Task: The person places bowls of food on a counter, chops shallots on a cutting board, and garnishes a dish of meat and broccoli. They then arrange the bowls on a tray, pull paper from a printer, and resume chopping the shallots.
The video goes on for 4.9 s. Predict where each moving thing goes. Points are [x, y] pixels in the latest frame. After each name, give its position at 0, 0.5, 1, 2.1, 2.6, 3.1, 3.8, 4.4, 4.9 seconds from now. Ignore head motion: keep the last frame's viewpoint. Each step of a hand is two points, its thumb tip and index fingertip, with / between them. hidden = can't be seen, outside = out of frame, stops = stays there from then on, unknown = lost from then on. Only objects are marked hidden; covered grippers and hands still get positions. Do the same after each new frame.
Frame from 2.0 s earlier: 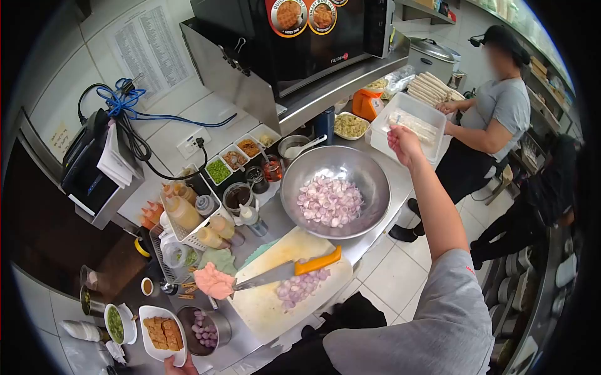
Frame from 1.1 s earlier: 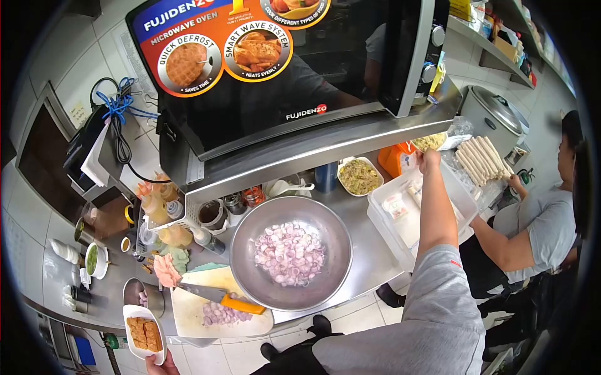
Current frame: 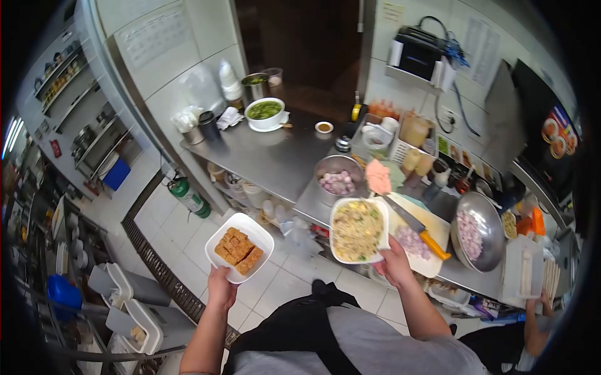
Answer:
white dish of fried meat: [239, 248] [259, 189] hidden [289, 169] stops
white bowl of fried rice: [358, 231] [273, 145] [265, 146] [229, 138] [245, 123] [257, 111] stops
bowl of green soup on a saucer: [265, 113] [265, 113] [265, 113] [267, 115] [280, 113] [285, 111] stops
left hand: [229, 265]/[226, 248] [250, 186]/[251, 182] [247, 142]/[255, 146] [218, 135]/[224, 140] [231, 123]/[239, 126] [241, 107]/[249, 110] [258, 147]/[261, 146] [270, 181]/[272, 186] [266, 183]/[266, 185]
right hand: [382, 248]/[380, 230] [297, 151]/[296, 138] [287, 146]/[286, 138] [274, 128]/[275, 130] [287, 128]/[289, 129] [290, 127]/[291, 128] [287, 203]/[286, 198] [422, 295]/[423, 291] [449, 293]/[447, 291]

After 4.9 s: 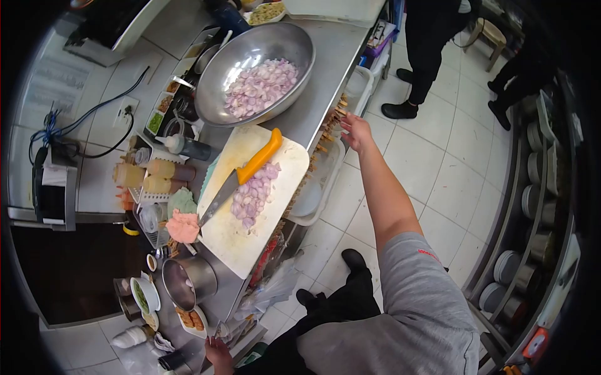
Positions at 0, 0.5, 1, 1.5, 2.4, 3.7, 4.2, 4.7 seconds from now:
wooden clothespin: hidden hidden [335, 119] [360, 110] [199, 300] stops
left hand: [205, 337]/[208, 335] [228, 353]/[228, 349] [237, 350]/[233, 346] [239, 338]/[242, 335] [187, 326]/[185, 321] [198, 330]/[195, 328] [190, 339]/[197, 337] [194, 338]/[193, 335]
right hand: [346, 109]/[343, 111] [347, 116]/[336, 118] [351, 114]/[344, 111] [365, 116]/[367, 119] [182, 313]/[183, 310] [295, 287]/[297, 280] [293, 266]/[297, 257] [321, 277]/[329, 269]

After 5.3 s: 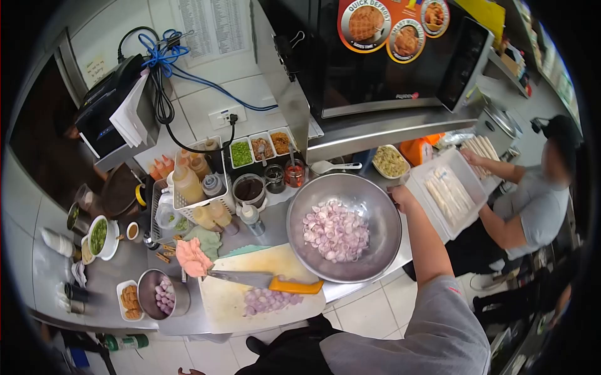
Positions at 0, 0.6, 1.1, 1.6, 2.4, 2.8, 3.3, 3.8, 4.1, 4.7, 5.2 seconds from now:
white bowl of fried rice: [390, 162] hidden hidden [416, 149] outside [132, 372] [99, 308] [97, 296] stops

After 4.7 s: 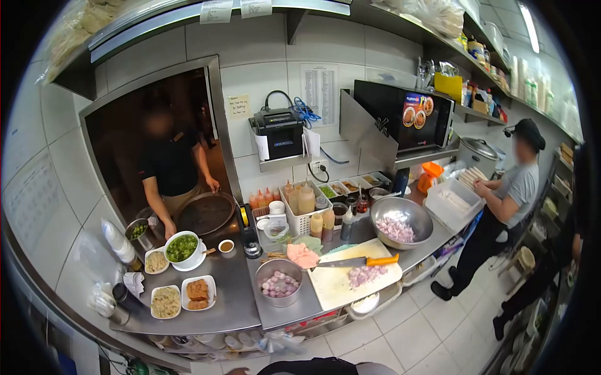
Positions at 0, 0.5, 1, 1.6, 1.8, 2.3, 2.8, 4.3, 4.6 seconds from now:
paper order ticket: [256, 7] [256, 7] [256, 7] [256, 7] [256, 7] [215, 270] [222, 313] [224, 124] [269, 7]
left hand: [249, 372]/[246, 365] [327, 334]/[328, 333] [343, 292]/[344, 288] [339, 289]/[341, 279] [275, 339]/[272, 331] [222, 337]/[222, 333] [230, 323]/[221, 315] [234, 326]/[217, 314] [232, 322]/[215, 312]
right hand: [357, 363]/[356, 360] [409, 367]/[412, 368] [383, 260]/[381, 255] [327, 129]/[321, 123] [267, 27]/[261, 25] [236, 267]/[228, 262] [233, 313]/[231, 312] [246, 126]/[235, 125] [274, 1]/outside

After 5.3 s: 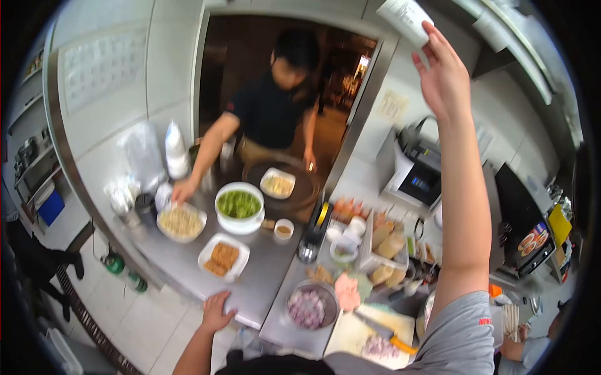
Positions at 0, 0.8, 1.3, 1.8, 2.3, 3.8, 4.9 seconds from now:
paper order ticket: [406, 19] [240, 298] [244, 297] [242, 297] [245, 303] outside outside
right hand: [433, 39]/[421, 27] [247, 304]/[246, 300] [251, 303]/[252, 302] [250, 303]/[250, 297] [254, 307]/[252, 296] outside outside

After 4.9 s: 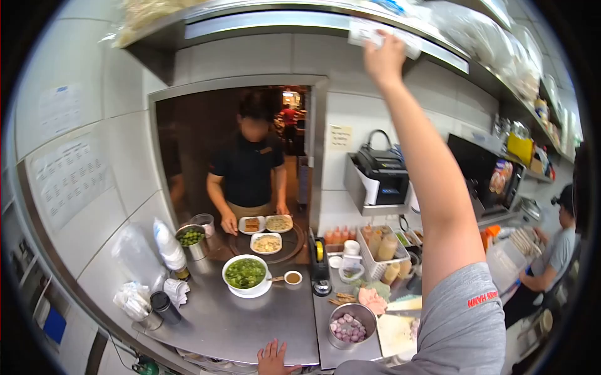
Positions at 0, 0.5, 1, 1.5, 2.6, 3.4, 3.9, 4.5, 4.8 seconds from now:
knife with orange handle: [422, 313] [422, 313] [422, 313] [419, 314] [433, 329] [419, 329] [418, 329] stops
handful of peeled shallots: hidden hidden hidden hidden [359, 305] [405, 320] stops
left hand: [300, 367]/[283, 343] [307, 369]/[309, 357] [397, 355]/[401, 353] [353, 322]/[354, 313] [364, 307]/[363, 303] [419, 327]/[419, 321] stops
right hand: [363, 43]/[374, 32] outside [451, 342]/[452, 333] [445, 316]/[439, 306] [451, 337]/[449, 332] [433, 344]/[435, 336] [435, 343]/[437, 341] [430, 343]/[431, 341] [430, 342]/[431, 340]

